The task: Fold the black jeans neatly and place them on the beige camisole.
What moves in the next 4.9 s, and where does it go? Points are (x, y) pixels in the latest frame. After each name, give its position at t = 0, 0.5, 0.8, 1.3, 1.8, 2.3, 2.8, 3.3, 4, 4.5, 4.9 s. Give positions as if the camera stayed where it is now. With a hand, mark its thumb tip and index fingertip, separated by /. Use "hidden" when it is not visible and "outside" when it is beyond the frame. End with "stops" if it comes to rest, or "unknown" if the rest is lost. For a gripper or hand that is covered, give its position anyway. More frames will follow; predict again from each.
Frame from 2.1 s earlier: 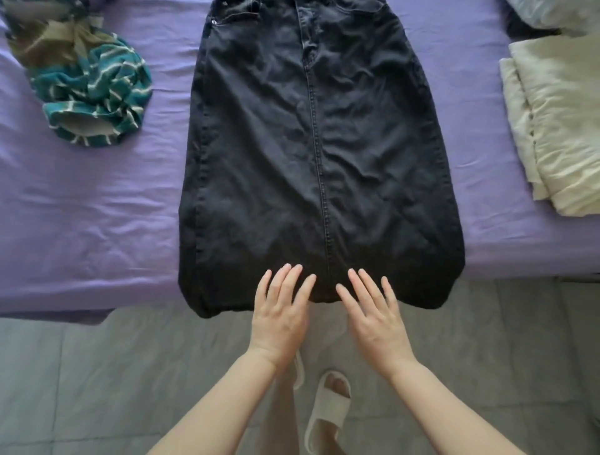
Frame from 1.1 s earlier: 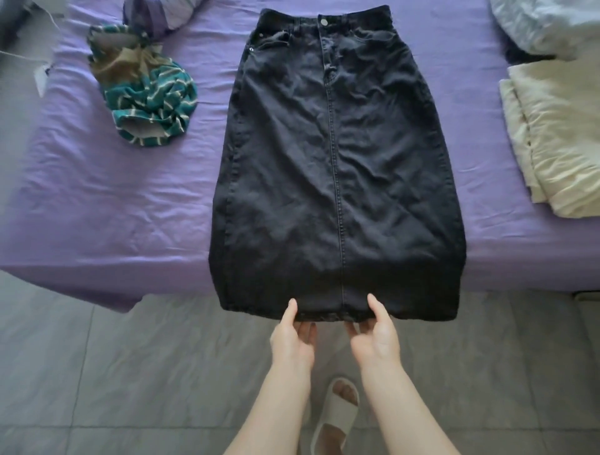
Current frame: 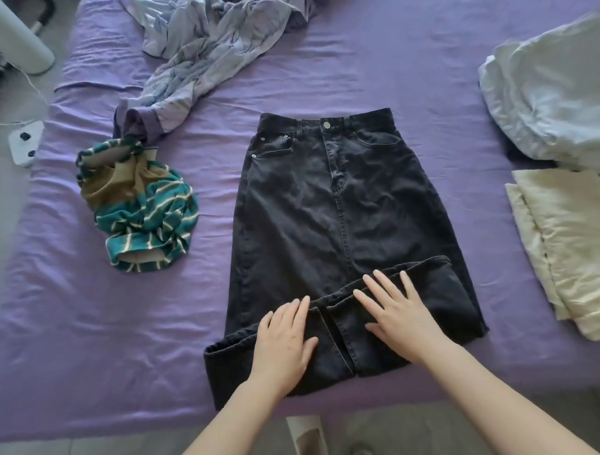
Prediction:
black denim skirt (jeans): (345, 253) (345, 242) (364, 202) (349, 193) (344, 198) (339, 194) (339, 194) (339, 194) (353, 216) (345, 196) (337, 194)
left hand: (316, 335)/(307, 295) (300, 256)/(296, 249) (309, 153)/(306, 152) (303, 124)/(294, 127) (300, 130)/(297, 119) (319, 168)/(309, 142) (351, 208)/(341, 191) (328, 282)/(339, 246) (309, 256)/(327, 248) (280, 172)/(296, 157) (277, 162)/(289, 152)
right hand: (370, 336)/(361, 296) (395, 242)/(406, 238) (397, 156)/(413, 149) (374, 130)/(384, 123) (365, 129)/(366, 114) (329, 155)/(335, 132) (344, 200)/(344, 184) (393, 274)/(367, 246) (422, 240)/(417, 243) (400, 154)/(399, 146) (375, 144)/(379, 148)

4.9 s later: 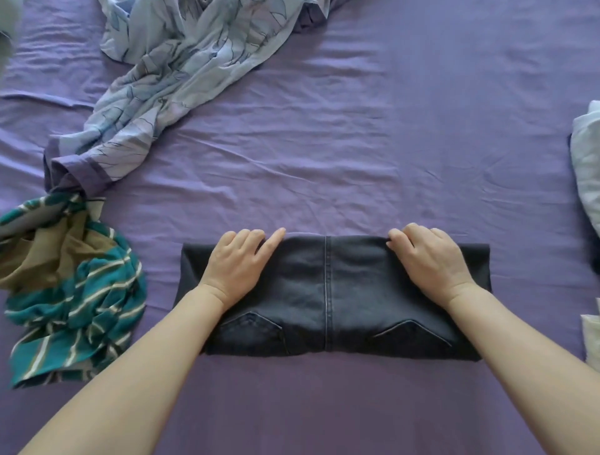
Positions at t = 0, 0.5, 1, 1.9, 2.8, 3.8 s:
black denim skirt (jeans): (333, 296) (332, 307) (332, 307) (335, 320) (334, 313) (353, 355)
left hand: (254, 245)/(275, 226) (339, 308)/(330, 270) (333, 316)/(318, 272) (195, 355)/(181, 343) (320, 374)/(314, 312) (306, 273)/(305, 204)
right hand: (395, 236)/(402, 235) (346, 305)/(352, 267) (344, 306)/(353, 267) (259, 340)/(264, 295) (313, 383)/(318, 326) (383, 330)/(366, 290)

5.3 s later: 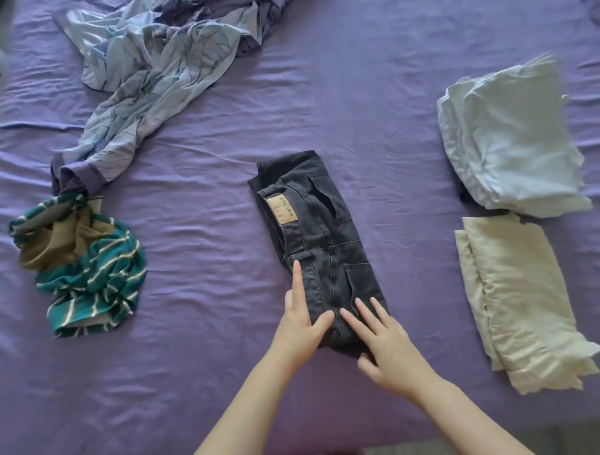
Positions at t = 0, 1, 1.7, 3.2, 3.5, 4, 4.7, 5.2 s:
black denim skirt (jeans): (321, 251) (308, 303) (307, 287) (308, 293) (308, 293) (297, 281) (303, 224) (300, 227)
left hand: (332, 312)/(298, 261) (272, 342)/(250, 311) (277, 191)/(266, 184) (289, 347)/(304, 321) (300, 354)/(310, 318) (297, 327)/(313, 317) (310, 214)/(294, 187) (306, 228)/(292, 205)
right hand: (362, 351)/(345, 305) (303, 388)/(304, 355) (299, 221)/(298, 198) (316, 427)/(303, 376) (332, 416)/(309, 383) (323, 336)/(315, 338) (303, 185)/(298, 161) (305, 216)/(303, 194)

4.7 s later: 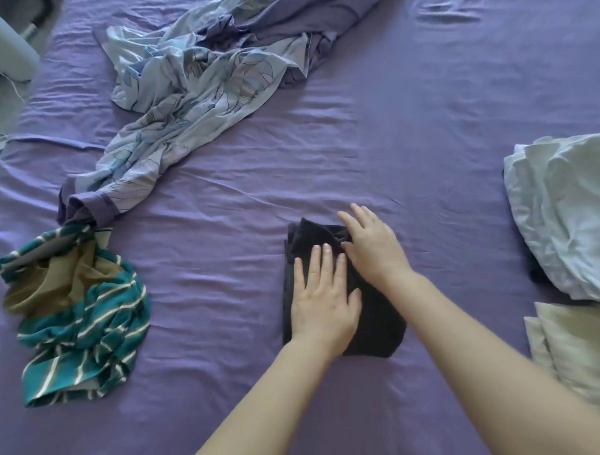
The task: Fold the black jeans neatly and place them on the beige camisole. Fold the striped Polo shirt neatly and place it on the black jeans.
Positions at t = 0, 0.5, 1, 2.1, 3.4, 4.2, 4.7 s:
black denim skirt (jeans): (342, 291) (337, 293) (333, 297) (571, 406) (570, 386) (570, 386) hidden
left hand: (355, 285)/(337, 248) (345, 296)/(329, 263) (327, 290)/(314, 266) outside/(566, 359) outside (271, 400)/(253, 375) (33, 320)/(35, 299)
right hand: (346, 243)/(342, 214) (344, 280)/(344, 252) (347, 290)/(350, 258) outside outside (290, 399)/(307, 350) (71, 325)/(97, 288)

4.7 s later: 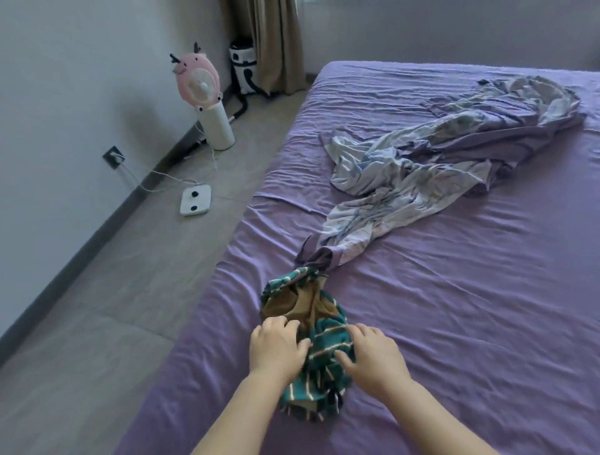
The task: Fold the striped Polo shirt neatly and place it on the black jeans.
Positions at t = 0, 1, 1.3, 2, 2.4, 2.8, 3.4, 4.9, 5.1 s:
green striped polo shirt: (309, 342) (322, 337) (447, 366) hidden hidden hidden hidden hidden hidden
left hand: (308, 332)/(297, 316) (303, 327)/(310, 304) (440, 312)/(446, 281) unknown
right hand: (334, 346)/(342, 321) (371, 338)/(361, 340) (582, 302)/(561, 299) unknown

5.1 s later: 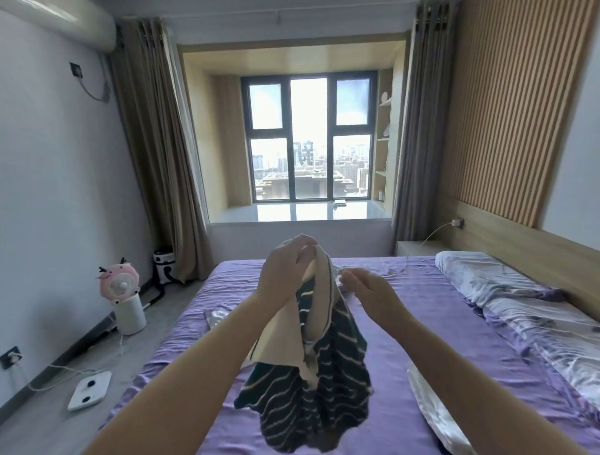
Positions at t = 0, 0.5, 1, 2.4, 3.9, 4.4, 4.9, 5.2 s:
green striped polo shirt: (309, 361) (291, 358) (307, 378) (292, 417) outside outside outside outside
left hand: (309, 244)/(314, 243) (286, 235)/(287, 251) (287, 259)/(290, 289) (258, 325)/(266, 324) (273, 396)/(269, 402) (309, 422)/(317, 414) (330, 409)/(327, 413) (334, 410)/(331, 409)
right hand: (342, 273)/(338, 279) (304, 283)/(307, 276) (320, 252)/(313, 250) (338, 317)/(330, 319) (315, 401)/(314, 397) (313, 435)/(322, 426) (342, 418)/(344, 413) (350, 415)/(350, 406)

